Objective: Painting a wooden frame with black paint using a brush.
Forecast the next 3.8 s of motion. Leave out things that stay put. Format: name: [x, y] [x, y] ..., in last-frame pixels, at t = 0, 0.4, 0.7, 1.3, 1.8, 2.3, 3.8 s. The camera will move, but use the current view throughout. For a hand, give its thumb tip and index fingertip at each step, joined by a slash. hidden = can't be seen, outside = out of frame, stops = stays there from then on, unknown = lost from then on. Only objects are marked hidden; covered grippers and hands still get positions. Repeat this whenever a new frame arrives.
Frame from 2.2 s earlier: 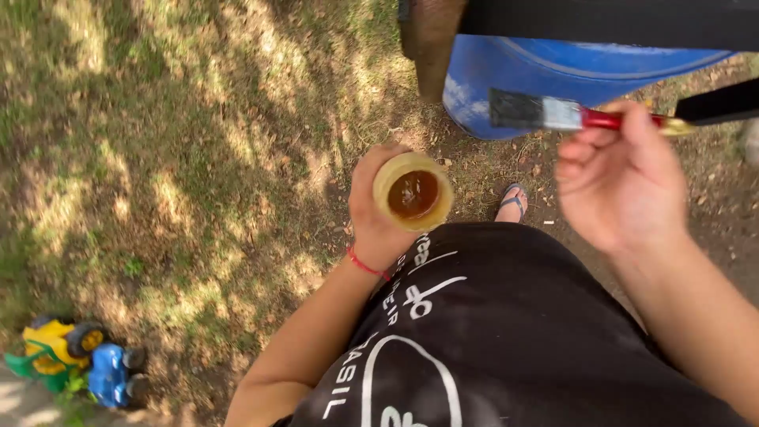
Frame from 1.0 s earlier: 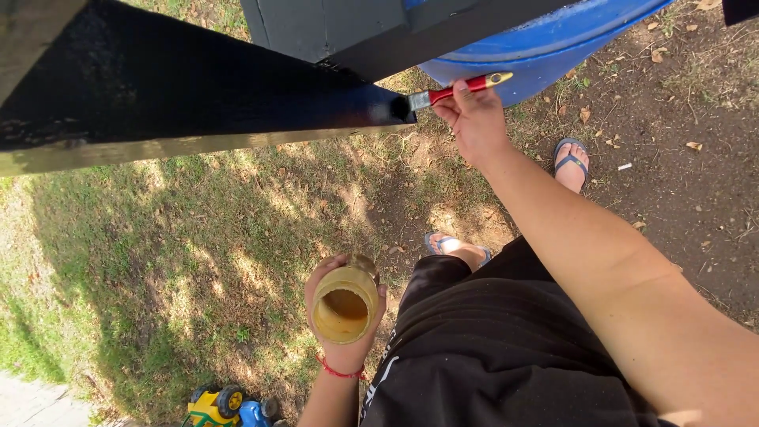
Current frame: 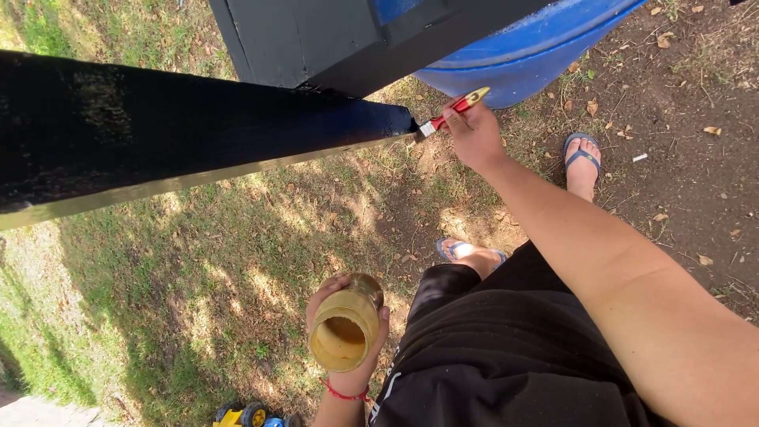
red-handled paintbrush: [448, 115] [456, 111] [450, 119] [464, 103] [454, 111] [446, 115] [459, 111]
yellowish jar of amber liquid: [346, 325] [351, 323] [352, 320] [353, 323] [348, 324] [349, 316] [359, 313]
left hand: [387, 308]/[338, 285] [390, 309]/[342, 283] [392, 308]/[345, 282] [392, 310]/[343, 284] [388, 313]/[341, 287] [388, 306]/[342, 278] [398, 303]/[353, 276]
right hand: [445, 115]/[442, 114] [460, 106]/[455, 108] [448, 119]/[444, 118] [480, 98]/[469, 99] [456, 108]/[453, 107] [452, 109]/[448, 109] [469, 97]/[464, 101]

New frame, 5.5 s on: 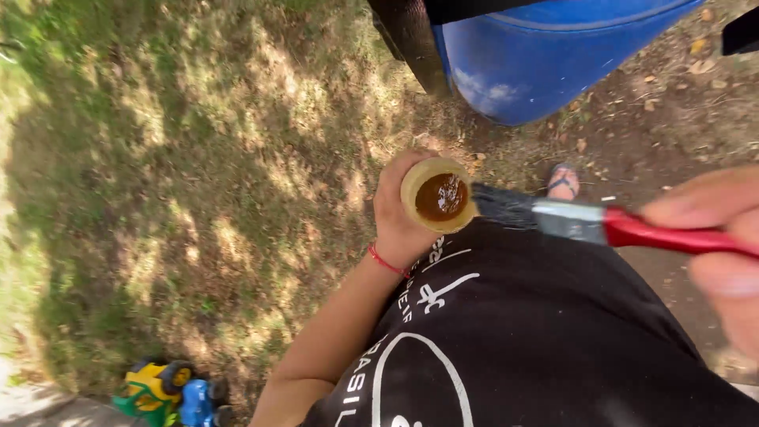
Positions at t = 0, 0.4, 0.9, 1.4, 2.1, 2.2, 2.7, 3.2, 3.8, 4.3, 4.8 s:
red-handled paintbrush: hidden [541, 204] [576, 159] [649, 107] [499, 66] [493, 63] [487, 80] [497, 75] [498, 58] [504, 77] [491, 45]
yellowish jar of amber liquid: [438, 193] [466, 191] [489, 181] [494, 159] [411, 195] [403, 199] [390, 216] [369, 232] [366, 235] [360, 246] [371, 238]
left hand: [466, 197]/[434, 159] [487, 188]/[448, 150] [499, 170]/[469, 139] [513, 160]/[474, 123] [442, 200]/[405, 162] [434, 203]/[398, 167] [420, 218]/[383, 184] [405, 225]/[364, 198] [404, 223]/[361, 203] [397, 238]/[354, 214] [409, 230]/[367, 205]

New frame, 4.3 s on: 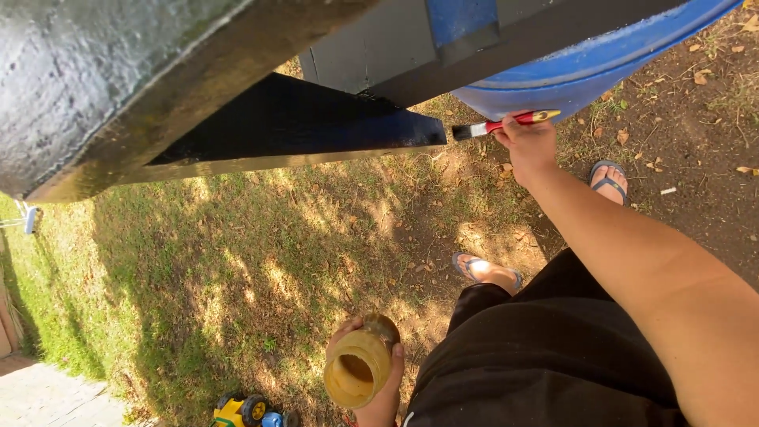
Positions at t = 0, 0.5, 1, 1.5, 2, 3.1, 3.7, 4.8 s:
red-handled paintbrush: [500, 125] [470, 114] [485, 123] [492, 117] [507, 129] [501, 132] [486, 135] [481, 128]
yellowish jar of amber liquid: [361, 362] [369, 353] [368, 356] [367, 354] [372, 355] [381, 354] [384, 352] [388, 347]
left hand: [399, 344]/[351, 325] [410, 336]/[362, 316] [406, 341]/[359, 321] [406, 339]/[364, 319] [411, 336]/[369, 316] [422, 336]/[376, 314] [425, 335]/[380, 313] [431, 332]/[384, 307]
right hand: [503, 120]/[503, 117] [487, 103]/[482, 107] [486, 120]/[486, 120] [502, 113]/[498, 114] [513, 124]/[519, 125] [505, 123]/[510, 124] [501, 125]/[498, 126] [488, 120]/[485, 122]

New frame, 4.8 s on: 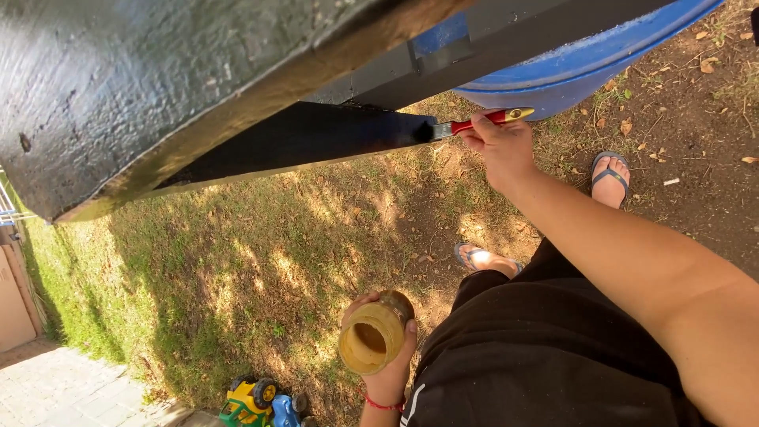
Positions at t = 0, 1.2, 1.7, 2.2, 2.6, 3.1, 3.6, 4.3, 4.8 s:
red-handled paintbrush: [467, 125] [553, 159] [585, 349] outside outside outside [450, 376] [383, 228] [400, 175]
yellowish jar of amber liquid: [374, 333] [365, 334] [360, 339] [363, 382] [386, 370] [421, 329] [367, 319] [301, 296] [271, 301]
left hand: [413, 319]/[371, 297] [405, 332]/[357, 305] [396, 354]/[355, 318] [385, 391]/[340, 347] [399, 363]/[353, 324] [437, 329]/[382, 287] [382, 324]/[338, 277] [330, 311]/[286, 268] [300, 313]/[257, 277]
right hand: [474, 117]/[472, 119] [560, 148]/[561, 149] [591, 386]/[596, 373] outside outside outside [490, 363]/[480, 382] [388, 253]/[375, 243] [406, 201]/[390, 189]

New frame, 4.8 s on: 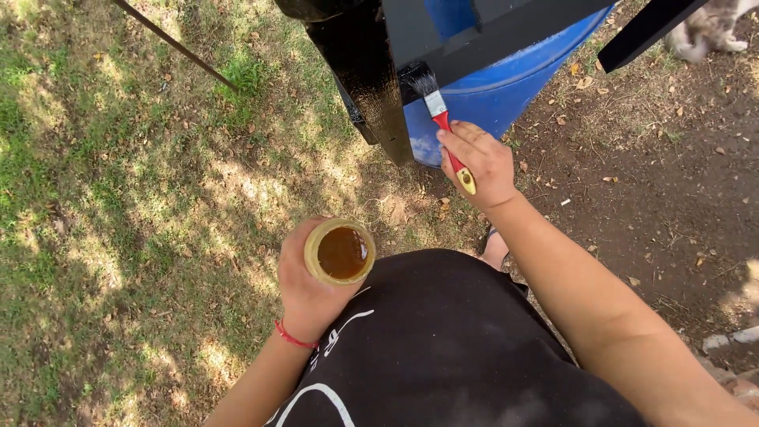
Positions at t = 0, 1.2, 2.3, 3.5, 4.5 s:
red-handled paintbrush: [444, 123] [434, 127] [450, 131] [491, 55] [511, 5]
yellowish jar of amber liquid: [339, 251] [328, 258] [331, 260] [327, 243] [304, 245]
left hand: [370, 261]/[325, 224] [363, 262]/[318, 230] [359, 259]/[314, 229] [361, 242]/[308, 214] [345, 245]/[291, 215]
right hand: [446, 151]/[437, 135] [442, 150]/[437, 143] [452, 153]/[441, 144] [492, 59]/[478, 54] outside/[494, 6]

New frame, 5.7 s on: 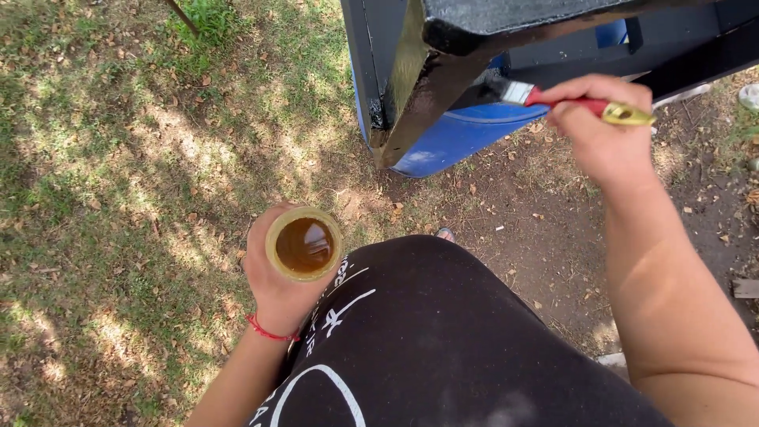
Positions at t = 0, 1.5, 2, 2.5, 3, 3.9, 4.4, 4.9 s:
red-handled paintbrush: [551, 98] [521, 112] [516, 156] [493, 140] [517, 138] [466, 152] [464, 150] [476, 143]
yellowish jar of amber liquid: [304, 243] [318, 255] [318, 264] [326, 269] [326, 271] [349, 275] stops
left hand: [343, 247]/[295, 210] [354, 254]/[306, 222] [359, 262]/[308, 229] [369, 267]/[320, 232] [373, 271]/[329, 231] [393, 275]/[354, 232] [393, 279]/[353, 235] [391, 282]/[353, 239]
right hand: [552, 105]/[535, 97] [520, 123]/[519, 116] [517, 157]/[512, 149] [491, 160]/[489, 147] [511, 152]/[511, 144] [467, 166]/[462, 154] [463, 167]/[462, 153] [475, 157]/[471, 143]

